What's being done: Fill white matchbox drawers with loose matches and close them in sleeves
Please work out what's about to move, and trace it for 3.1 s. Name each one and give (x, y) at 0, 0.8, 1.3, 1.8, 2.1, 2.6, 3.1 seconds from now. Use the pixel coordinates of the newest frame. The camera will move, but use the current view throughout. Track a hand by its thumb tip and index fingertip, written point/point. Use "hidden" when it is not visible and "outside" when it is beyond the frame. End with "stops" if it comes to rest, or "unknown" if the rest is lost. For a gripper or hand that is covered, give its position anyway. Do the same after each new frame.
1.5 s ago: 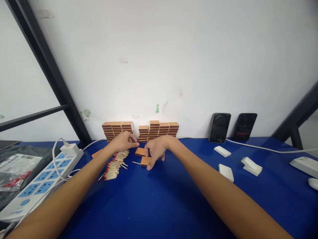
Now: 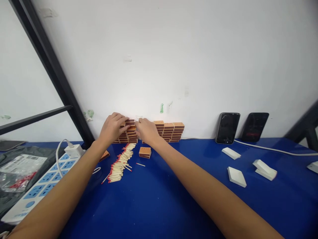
orange matchbox: (132, 129) (131, 130) (138, 131) (142, 147) stops
left hand: (128, 125)/(130, 121) (127, 125)/(129, 122) (129, 128)/(129, 125) (129, 132)/(131, 124) (130, 134)/(132, 122) (131, 133)/(133, 117) (127, 136)/(134, 117)
right hand: (137, 129)/(137, 126) (136, 130)/(134, 130) (144, 134)/(143, 134) (145, 152)/(147, 151) (144, 155)/(146, 152) (145, 154)/(147, 151) (143, 156)/(146, 149)

